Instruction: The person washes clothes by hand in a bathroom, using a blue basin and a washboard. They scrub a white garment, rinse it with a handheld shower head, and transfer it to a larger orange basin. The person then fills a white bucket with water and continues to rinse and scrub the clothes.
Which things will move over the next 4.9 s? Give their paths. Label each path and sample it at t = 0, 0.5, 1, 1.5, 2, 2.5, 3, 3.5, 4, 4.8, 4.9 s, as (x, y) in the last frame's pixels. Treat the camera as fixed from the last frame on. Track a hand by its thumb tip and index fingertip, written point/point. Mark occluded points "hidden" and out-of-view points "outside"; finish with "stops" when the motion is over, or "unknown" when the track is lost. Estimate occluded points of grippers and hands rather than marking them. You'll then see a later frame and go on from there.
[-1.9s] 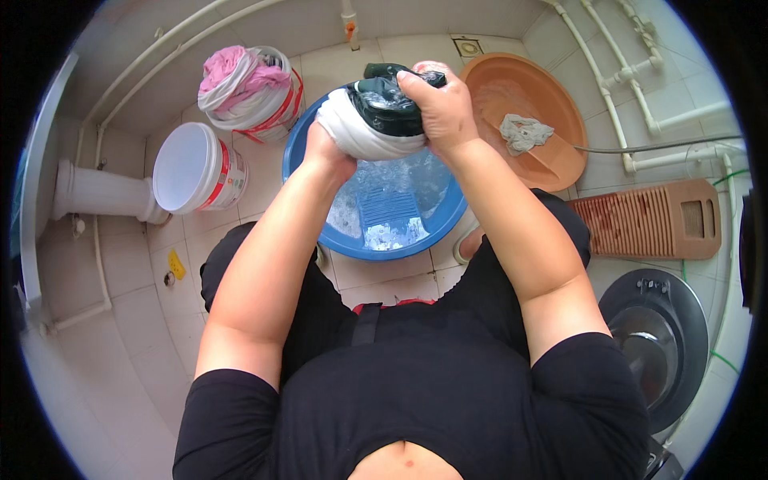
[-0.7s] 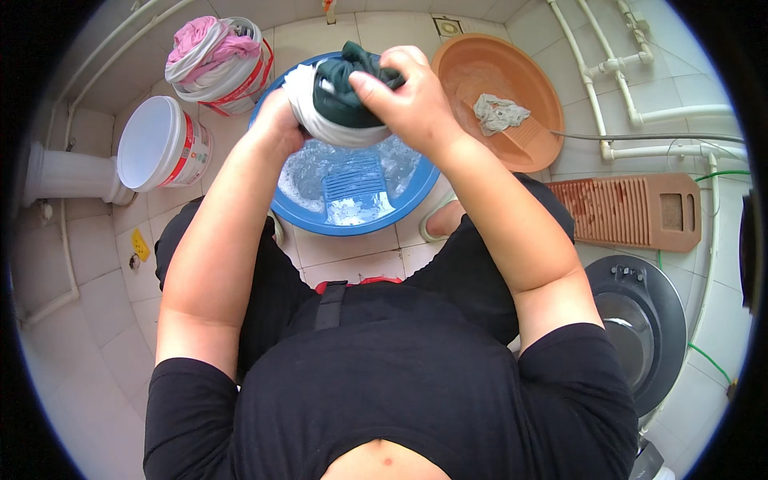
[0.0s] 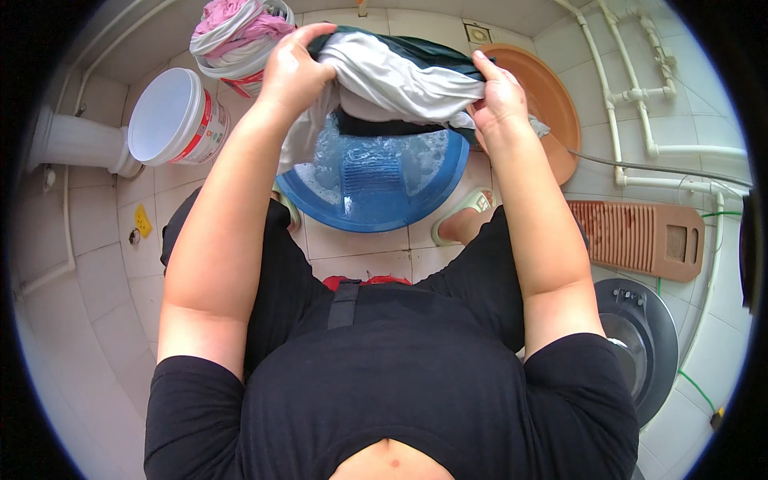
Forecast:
white and dark green garment: (390, 84) (366, 125) (364, 118) (396, 114) (382, 117) (399, 140) (437, 14) (391, 92) (412, 129) (410, 65) (412, 43)
left hand: (331, 62)/(332, 30) (349, 32)/(348, 29) (311, 12)/(321, 15) (338, 15)/(346, 21) (345, 23)/(354, 27) (345, 15)/(358, 19) (328, 1)/(341, 6) (325, 6)/(338, 12) (339, 25)/(348, 32) (378, 67)/(373, 54) (376, 88)/(365, 57)
right hand: (476, 52)/(475, 57) (408, 162)/(403, 152) (365, 136)/(364, 119) (373, 129)/(372, 116) (393, 138)/(390, 119) (416, 139)/(427, 153) outside (406, 88)/(411, 65) (420, 148)/(417, 140) (454, 60)/(448, 46) (475, 27)/(462, 5)

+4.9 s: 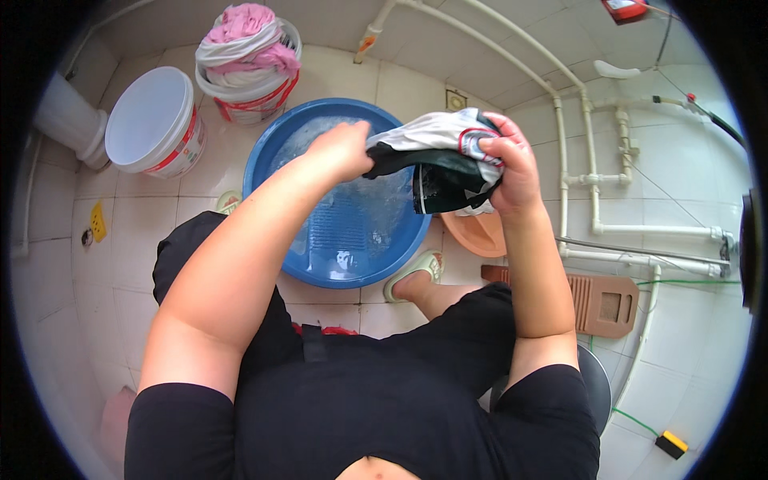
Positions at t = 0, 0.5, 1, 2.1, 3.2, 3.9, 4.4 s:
white and dark green garment: (438, 156) (420, 143) (424, 171) (371, 192) (373, 180) (466, 169) (466, 169)
left hand: (371, 163)/(366, 127) (397, 129)/(399, 119) (401, 153)/(426, 150) (392, 161)/(392, 166) (349, 139)/(348, 151) (338, 106)/(347, 111) (296, 92)/(315, 98)
right hand: (485, 142)/(480, 114) (490, 184)/(486, 164) (434, 170)/(427, 145) (374, 250)/(371, 203) (443, 178)/(422, 168) (350, 285)/(346, 258) (339, 275)/(330, 253)

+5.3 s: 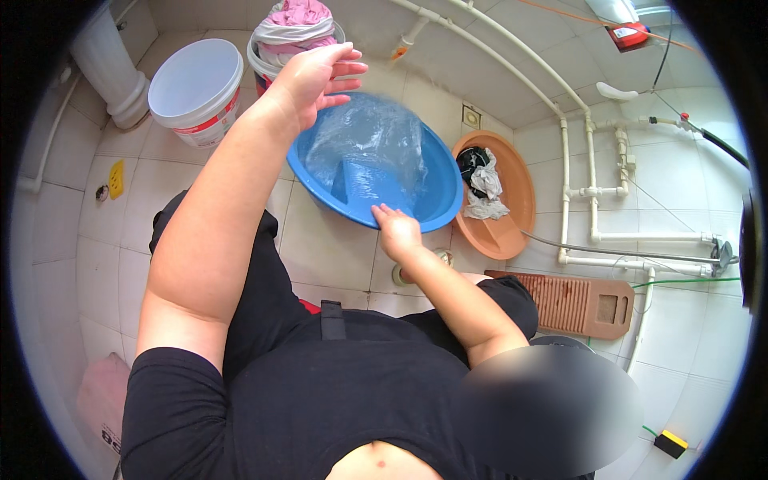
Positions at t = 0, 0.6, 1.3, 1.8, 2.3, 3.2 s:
blue plastic basin: (374, 162) (373, 169) (381, 190) (362, 167) (371, 170) (368, 171)
left hand: (347, 47)/(360, 57) (350, 46)/(364, 57) (348, 47)/(359, 58) (360, 51)/(368, 63) (371, 61)/(376, 73) (351, 123)/(335, 119)
right hand: (387, 225)/(376, 207) (425, 160)/(415, 151) (435, 185)/(428, 186) (393, 115)/(378, 98) (410, 129)/(397, 116) (390, 250)/(393, 239)

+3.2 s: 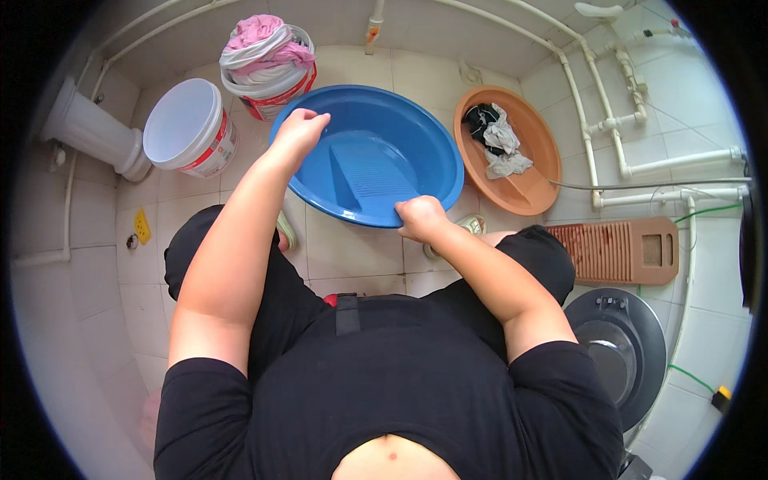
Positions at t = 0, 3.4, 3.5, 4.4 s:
blue plastic basin: (370, 155) (440, 161) (440, 157) (411, 132)
right hand: (406, 228)/(408, 216) (447, 152)/(444, 150) (445, 152)/(441, 150) (641, 186)/(644, 178)

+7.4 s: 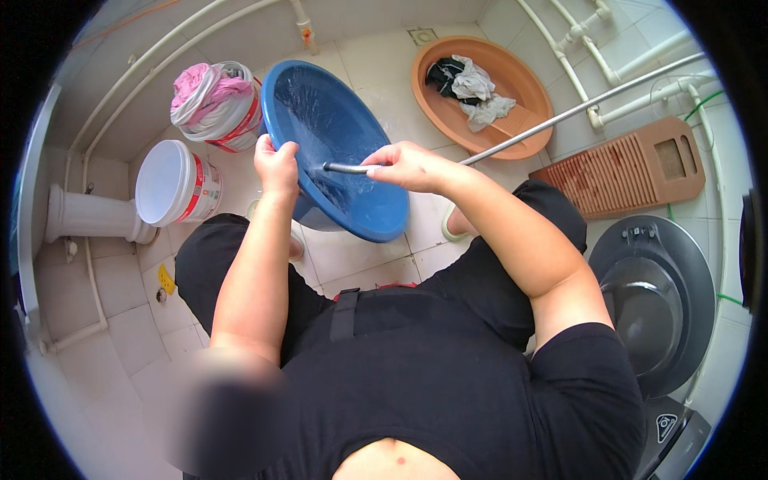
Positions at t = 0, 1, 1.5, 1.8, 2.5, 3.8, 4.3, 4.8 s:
blue plastic basin: (334, 150) (317, 128) (297, 123) (288, 120) (305, 127) (295, 135) (320, 138) (333, 146)
handheld shower head with metal hose: (350, 169) (440, 161) (388, 200) (382, 194) (386, 199) (510, 135) (526, 114) (509, 93)
left hand: (294, 144)/(287, 137) (298, 130)/(294, 130) (274, 124)/(265, 129) (269, 114)/(258, 121) (276, 109)/(269, 114) (280, 106)/(270, 120) (291, 114)/(283, 124) (300, 129)/(292, 138)
right hand: (370, 176)/(368, 171) (450, 164)/(448, 158) (408, 202)/(397, 196) (403, 199)/(391, 193) (408, 203)/(398, 196) (521, 139)/(522, 134) (532, 120)/(534, 120) (518, 100)/(516, 96)

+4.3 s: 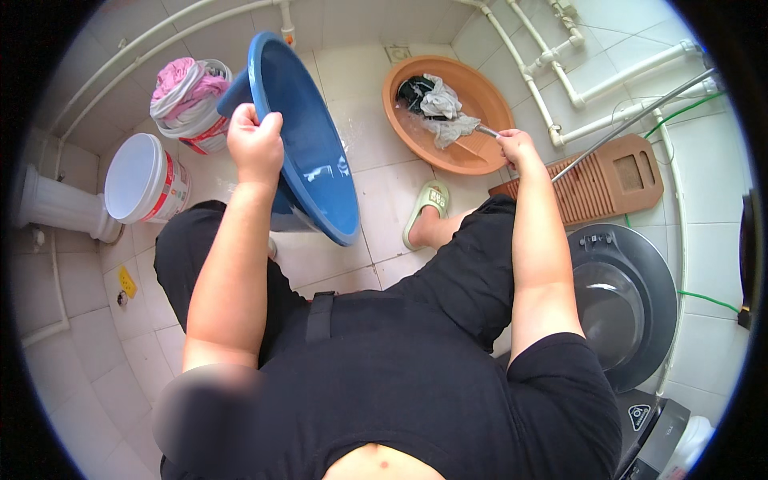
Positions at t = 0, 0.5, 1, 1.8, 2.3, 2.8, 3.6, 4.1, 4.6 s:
blue plastic basin: (300, 142) (309, 151) (311, 152) (343, 139) (342, 138) (338, 143) (296, 165) (305, 95) (260, 98)
handheld shower head with metal hose: (490, 132) (481, 111) (483, 111) (475, 120) (485, 117) (479, 117) (458, 142) (479, 183) (439, 181)
left hand: (274, 115)/(267, 124) (280, 131)/(272, 140) (273, 135)/(266, 143) (312, 152)/(304, 151) (310, 161)/(307, 167) (299, 164)/(298, 168) (222, 96)/(216, 100) (177, 81)/(200, 64) (174, 76)/(179, 69)
right hand: (496, 137)/(498, 138) (484, 119)/(483, 114) (486, 120)/(484, 113) (479, 136)/(473, 124) (487, 132)/(482, 121) (483, 133)/(478, 121) (454, 160)/(450, 155) (432, 176)/(431, 169) (378, 186)/(383, 184)

